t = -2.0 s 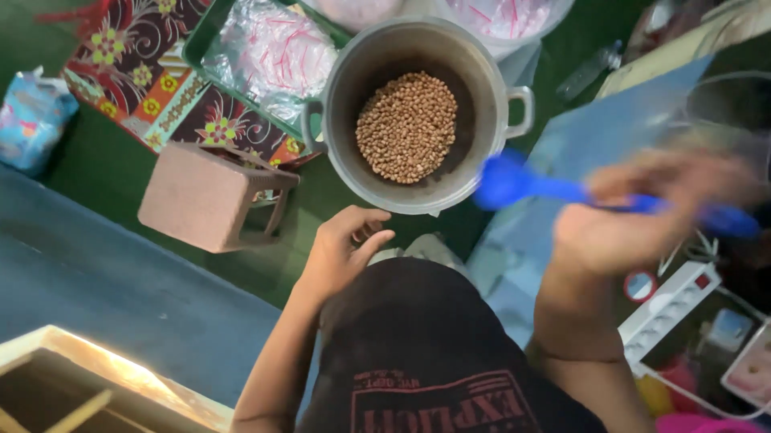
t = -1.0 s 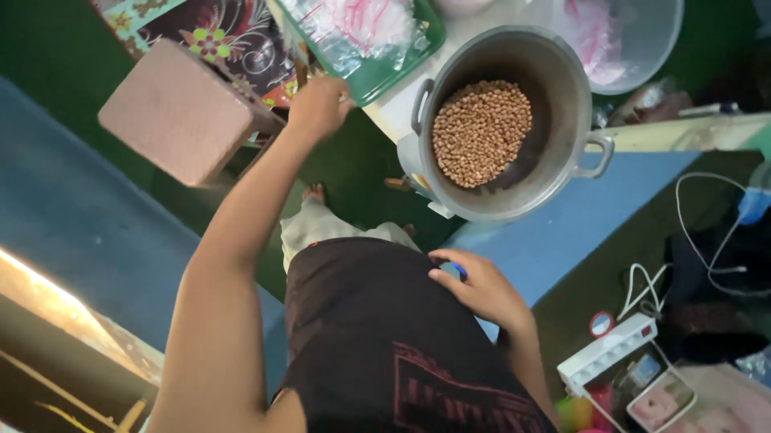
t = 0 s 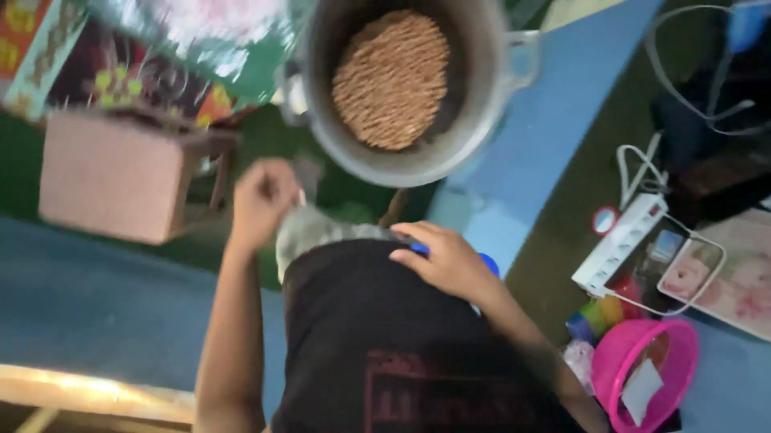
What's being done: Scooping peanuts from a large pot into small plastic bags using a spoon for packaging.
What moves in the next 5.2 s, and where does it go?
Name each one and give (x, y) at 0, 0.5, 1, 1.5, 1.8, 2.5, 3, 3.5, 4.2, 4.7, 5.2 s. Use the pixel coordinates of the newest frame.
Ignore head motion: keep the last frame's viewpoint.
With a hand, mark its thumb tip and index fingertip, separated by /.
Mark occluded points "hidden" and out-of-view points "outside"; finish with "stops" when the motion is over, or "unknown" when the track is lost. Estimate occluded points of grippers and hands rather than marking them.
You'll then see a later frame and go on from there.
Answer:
blue plastic spoon: (438, 254) (530, 268) (572, 277) (545, 264) (546, 262) (506, 282) (468, 127) (459, 145) (482, 209) (574, 255) (499, 267)
small clear zip bag: (304, 180) (461, 270) (520, 278) (503, 258) (502, 264) (439, 306) (356, 259) (399, 237) (400, 169) (451, 233) (451, 262)
left hand: (296, 188)/(290, 180) (456, 281)/(457, 245) (502, 289)/(515, 279) (499, 275)/(491, 268) (492, 280)/(490, 276) (419, 330)/(427, 310) (348, 278)/(343, 271) (385, 258)/(383, 250) (395, 179)/(381, 173) (443, 236)/(436, 232) (443, 272)/(448, 256)
right hand: (397, 255)/(393, 231) (485, 270)/(486, 265) (537, 287)/(532, 264) (514, 284)/(520, 273) (517, 279)/(511, 274) (477, 292)/(467, 284) (500, 153)/(492, 133) (491, 170)/(487, 154) (515, 255)/(513, 242) (545, 244)/(537, 233) (459, 270)/(461, 268)

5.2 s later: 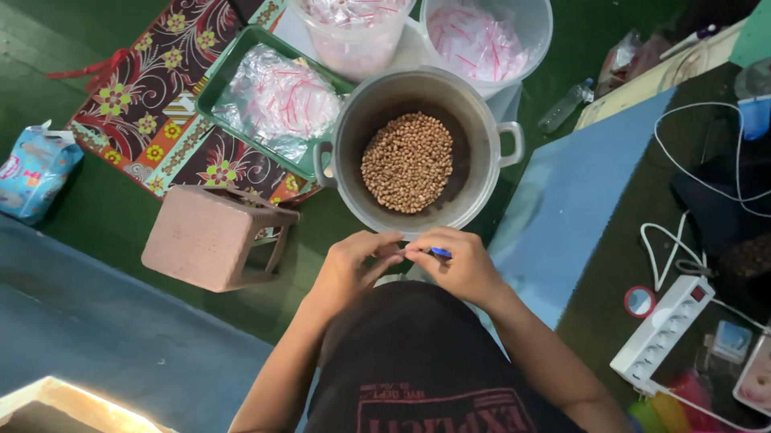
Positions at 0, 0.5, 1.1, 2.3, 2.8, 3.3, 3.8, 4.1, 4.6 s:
blue plastic spoon: (441, 253) (456, 233) (483, 165) (405, 314) (393, 278) (424, 268) (396, 270) (397, 293) (457, 277)
small clear zip bag: hidden hidden hidden hidden (290, 153) (393, 270) (367, 278) (348, 275) (377, 291)
left hand: (399, 258)/(401, 242) (397, 263)/(386, 243) (361, 295)/(358, 276) (320, 107)/(312, 99) (287, 168)/(286, 166) (396, 277)/(392, 275) (360, 281)/(360, 281) (331, 300)/(346, 286) (365, 307)/(361, 302)
right hand: (408, 252)/(410, 251) (417, 235)/(421, 242) (416, 138)/(417, 116) (384, 316)/(390, 308) (369, 280)/(369, 274) (394, 282)/(398, 274) (374, 277)/(378, 277) (358, 282)/(365, 282) (453, 237)/(431, 244)

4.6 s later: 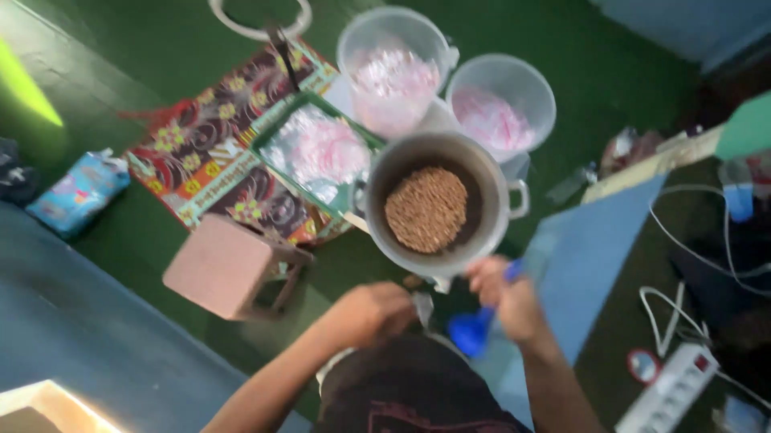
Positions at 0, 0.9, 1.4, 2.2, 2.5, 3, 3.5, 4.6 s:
blue plastic spoon: (490, 308) (447, 201) (474, 198) (504, 215) (538, 219) (449, 265) (403, 276) (496, 269)
small clear zip bag: (420, 308) (396, 243) (395, 202) (450, 204) (457, 203) (422, 261) (371, 276) (226, 104)
left hand: (409, 321)/(404, 317) (387, 254)/(387, 248) (393, 207)/(392, 206) (449, 210)/(441, 198) (451, 210)/(452, 200) (416, 271)/(420, 268) (363, 282)/(367, 279) (269, 158)/(266, 160)
right hand: (490, 271)/(468, 275) (467, 221)/(463, 210) (493, 222)/(491, 212) (525, 252)/(522, 237) (568, 268)/(551, 243) (419, 268)/(422, 264) (377, 282)/(378, 277) (470, 273)/(468, 268)

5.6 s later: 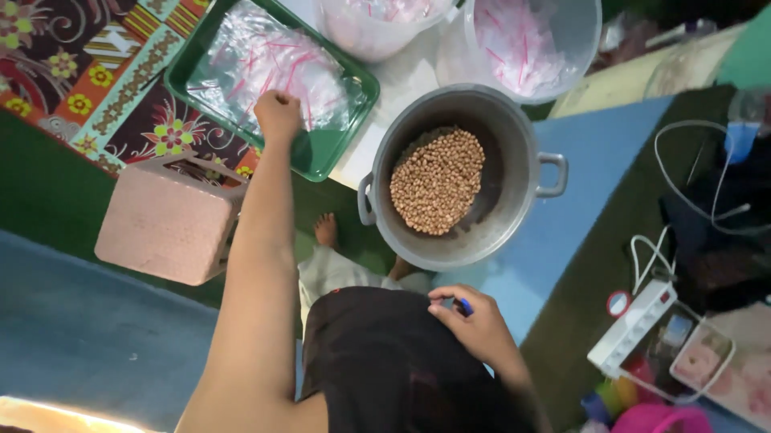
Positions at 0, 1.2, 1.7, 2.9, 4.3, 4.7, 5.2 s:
blue plastic spoon: (464, 307) (510, 310) (447, 298) (587, 297) (525, 225) (574, 231) (565, 263)
small clear zip bag: hidden (479, 293) (411, 298) (521, 302) (459, 246) (487, 237) (482, 223)
left hand: (290, 103)/(289, 105) (469, 320)/(464, 318) (401, 303)/(400, 300) (510, 320)/(503, 316) (449, 255)/(450, 250) (481, 244)/(483, 239) (478, 229)/(473, 227)
right hand: (435, 311)/(432, 300) (475, 320)/(475, 311) (425, 304)/(425, 300) (571, 276)/(555, 275) (547, 255)/(542, 239) (596, 256)/(586, 240) (587, 298)/(585, 286)

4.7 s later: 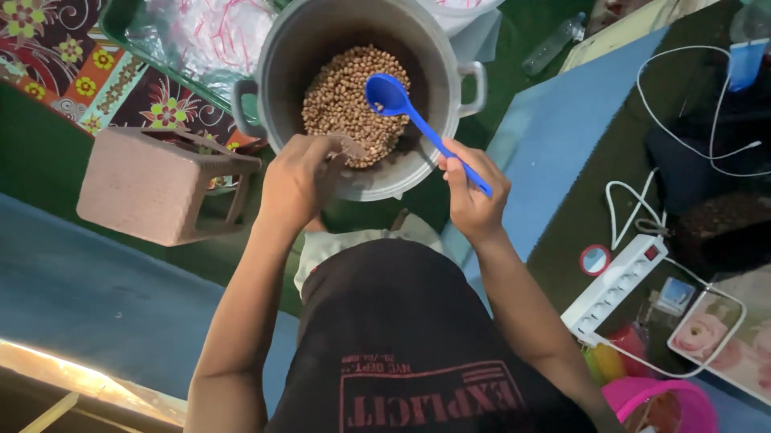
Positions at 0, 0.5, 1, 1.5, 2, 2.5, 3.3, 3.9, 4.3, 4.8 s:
blue plastic spoon: (424, 129) (396, 156) (414, 179) (372, 200) (395, 189) (403, 190) (420, 196) (371, 205) (343, 215) (325, 224)
small clear zip bag: (346, 148) (346, 136) (365, 189) (326, 200) (346, 194) (352, 192) outside hidden hidden hidden
left hand: (341, 156)/(338, 148) (349, 146)/(329, 137) (352, 194)/(344, 189) (317, 204)/(317, 189) (335, 199)/(335, 183) (352, 202)/(352, 187) outside (206, 44)/(195, 23) (237, 14)/outside (185, 16)/(187, 15)
right hand: (452, 157)/(444, 141) (431, 200)/(423, 184) (384, 184)/(385, 161) (336, 201)/(333, 196) (360, 193)/(359, 188) (373, 195)/(371, 191) (382, 195)/(381, 194) (340, 200)/(341, 194) (316, 214)/(322, 209) (298, 226)/(305, 218)

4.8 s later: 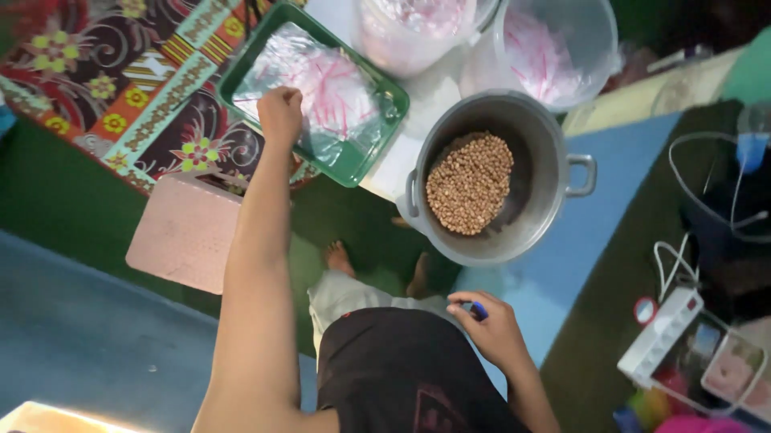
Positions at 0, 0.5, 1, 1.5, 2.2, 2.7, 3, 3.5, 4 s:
blue plastic spoon: (478, 310) (475, 303) (567, 316) (564, 300) (562, 302) (653, 222) (551, 182) (566, 189) (588, 182)
small clear zip bag: (293, 96) (432, 301) (523, 321) (530, 305) (525, 293) (506, 283) (499, 265) (519, 241) (522, 224)
left hand: (295, 100)/(293, 97) (414, 308)/(413, 310) (508, 331)/(508, 319) (523, 314)/(522, 311) (525, 319)/(530, 311) (492, 297)/(501, 290) (486, 277)/(487, 272) (505, 253)/(509, 247) (506, 230)/(513, 223)
right hand: (452, 313)/(450, 303) (453, 313)/(442, 289) (530, 325)/(530, 318) (538, 320)/(542, 314) (533, 305)/(543, 306) (733, 209)/(670, 194) (563, 200)/(562, 187) (584, 206)/(579, 196) (603, 201)/(599, 192)

